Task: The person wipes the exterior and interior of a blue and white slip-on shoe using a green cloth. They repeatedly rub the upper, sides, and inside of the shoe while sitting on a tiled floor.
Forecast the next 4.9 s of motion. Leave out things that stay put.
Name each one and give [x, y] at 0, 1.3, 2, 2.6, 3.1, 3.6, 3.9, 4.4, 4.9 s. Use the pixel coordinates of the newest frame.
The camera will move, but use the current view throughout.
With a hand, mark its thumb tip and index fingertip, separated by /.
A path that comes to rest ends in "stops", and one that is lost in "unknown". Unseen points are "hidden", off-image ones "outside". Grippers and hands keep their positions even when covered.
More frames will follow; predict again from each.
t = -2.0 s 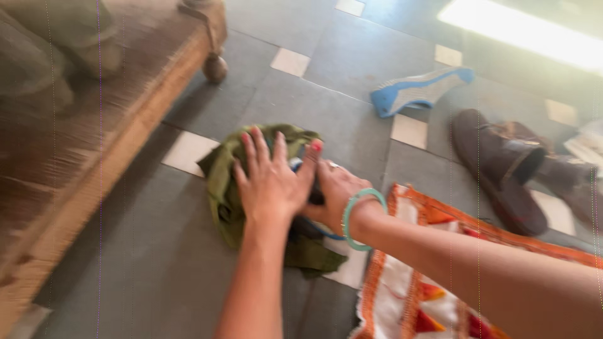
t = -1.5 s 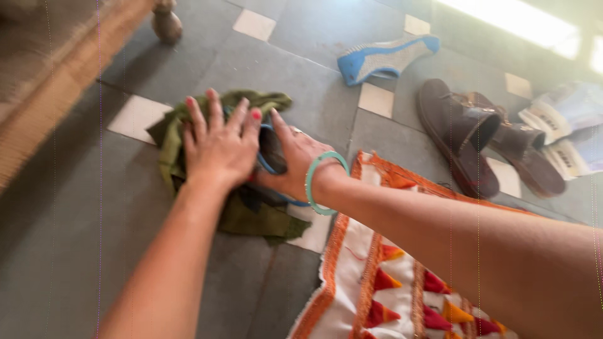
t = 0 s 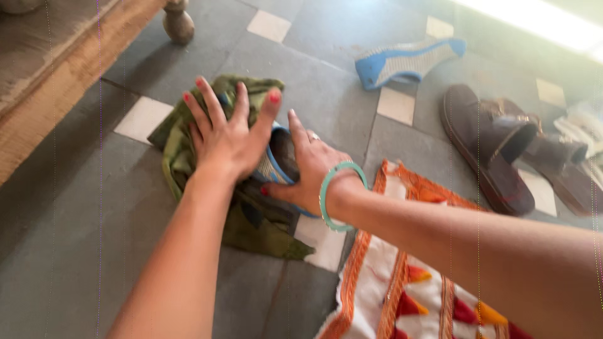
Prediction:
green cloth: [219, 165] [212, 155] [218, 157] [219, 269] [215, 179] [213, 175] [189, 218] [206, 168] [186, 247]
blue and white slip-on shoe: [273, 160] [275, 155] [269, 172] [271, 174] [302, 172] [293, 201] [284, 195] [290, 198] [291, 192]
left hand: [282, 101]/[240, 82] [263, 104]/[239, 91] [291, 86]/[283, 88] [204, 218]/[197, 201] [212, 93]/[222, 95] [291, 83]/[256, 96] [270, 171]/[254, 155] [293, 71]/[266, 88] [270, 218]/[255, 176]
right hand: [273, 195]/[300, 108] [277, 192]/[306, 109] [281, 200]/[284, 136] [307, 165]/[283, 95] [282, 158]/[289, 116] [276, 188]/[266, 149] [280, 188]/[264, 132] [276, 189]/[265, 142] [281, 186]/[269, 131]

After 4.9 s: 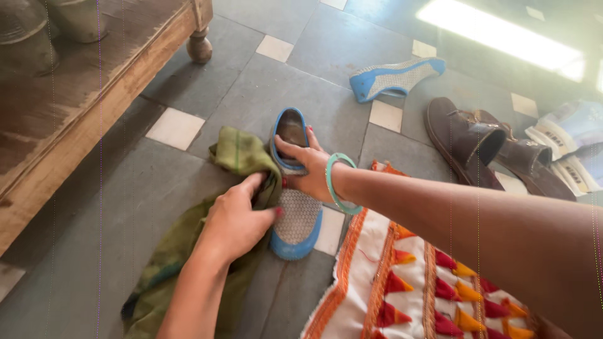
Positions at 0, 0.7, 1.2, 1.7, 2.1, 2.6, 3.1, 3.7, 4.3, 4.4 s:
green cloth: [209, 231] [326, 129] [399, 60] [346, 74] [363, 101] [316, 152] [301, 164] [291, 154] [295, 160] [288, 158]
blue and white slip-on shoe: [296, 188] [402, 202] [402, 202] [402, 202] [402, 202] [308, 171] [276, 179] [275, 174] stops
left hand: [278, 209]/[266, 175] [320, 71]/[280, 59] [412, 73]/outside [327, 50]/[342, 16] [330, 98]/[298, 61] [320, 182]/[248, 145] [317, 184]/[244, 157] [308, 182]/[242, 154] [306, 182]/[240, 155] [298, 176]/[240, 153]
right hand: [287, 186]/[278, 140] [329, 125]/[318, 101] outside [431, 33]/[407, 9] [361, 76]/[372, 27] [325, 179]/[291, 140] [312, 180]/[273, 150] [310, 175]/[272, 152] [308, 176]/[270, 149] [307, 182]/[267, 156]

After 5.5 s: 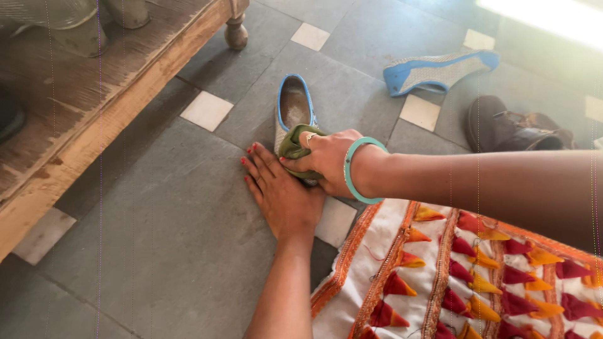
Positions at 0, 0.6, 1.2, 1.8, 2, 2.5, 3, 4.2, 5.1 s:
green cloth: [298, 149] [297, 150] [298, 147] [301, 142] [297, 156] [305, 134] [310, 162] [307, 158] [307, 157]
left hand: [319, 177]/[251, 147] [317, 177]/[254, 146] [327, 178]/[255, 146] [333, 177]/[254, 147] [324, 176]/[253, 143] [331, 180]/[254, 148] [328, 178]/[257, 145] [328, 180]/[257, 145] [319, 180]/[256, 146]
right hand: [320, 191]/[285, 168] [321, 185]/[287, 169] [323, 176]/[279, 156] [332, 166]/[280, 155] [317, 182]/[275, 165] [335, 157]/[286, 147] [350, 186]/[297, 177] [332, 183]/[289, 167] [329, 187]/[289, 167]

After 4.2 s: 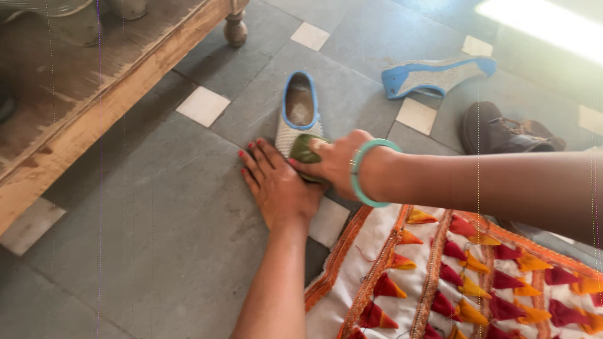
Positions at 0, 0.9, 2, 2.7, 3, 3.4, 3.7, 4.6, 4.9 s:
left hand: [327, 175]/[257, 138] [319, 175]/[256, 139] [308, 173]/[257, 140] [308, 169]/[257, 138] [308, 171]/[258, 138] [312, 170]/[258, 139] [309, 171]/[257, 139] [311, 170]/[258, 139] [315, 171]/[258, 140]
right hand: [331, 177]/[289, 161] [329, 182]/[289, 161] [321, 182]/[293, 154] [328, 188]/[295, 155] [327, 185]/[298, 155] [328, 182]/[293, 152] [328, 187]/[301, 161] [331, 191]/[303, 162] [331, 185]/[297, 158]

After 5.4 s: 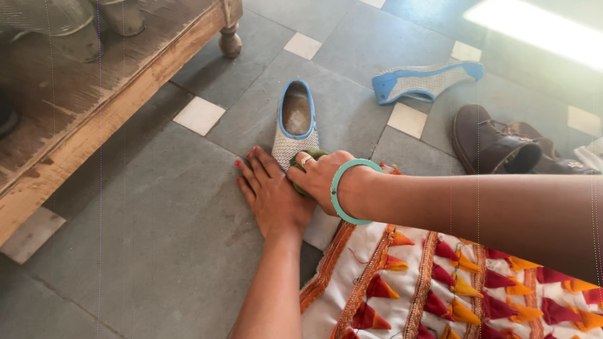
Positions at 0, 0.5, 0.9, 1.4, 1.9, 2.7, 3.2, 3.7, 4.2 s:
green cloth: [303, 165] [304, 163] [323, 170] [275, 161] [281, 168] [215, 182] [199, 180] [218, 186] [204, 186]
blue and white slip-on shoe: [296, 137] [296, 136] [290, 144] [304, 153] [294, 134] [264, 185] [256, 197] [274, 192] [261, 199]
left hand: [308, 180]/[252, 148] [310, 182]/[252, 148] [308, 173]/[259, 142] [269, 150]/[246, 140] [306, 170]/[273, 135] [215, 191]/[193, 162] [218, 183]/[210, 155] [238, 190]/[228, 163] [232, 184]/[218, 164]
right hand: [326, 194]/[297, 170] [322, 196]/[297, 170] [314, 167]/[299, 133] [294, 143]/[298, 107] [313, 152]/[307, 118] [274, 192]/[284, 181] [255, 201]/[267, 195] [263, 201]/[261, 193] [259, 199]/[259, 189]

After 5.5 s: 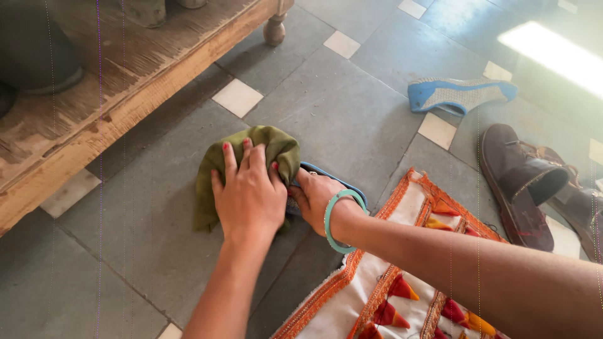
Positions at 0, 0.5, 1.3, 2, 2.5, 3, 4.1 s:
green cloth: [247, 169] [241, 160] [241, 161] [233, 163] [240, 186] [233, 171] [240, 194]
blue and white slip-on shoe: [298, 188] [291, 187] [290, 187] [284, 191] [296, 196] [286, 192] [299, 192]
left hand: [271, 167]/[259, 146] [272, 148]/[257, 131] [272, 149]/[256, 133] [266, 144]/[250, 133] [269, 181]/[249, 161] [264, 147]/[246, 134] [266, 185]/[246, 163]

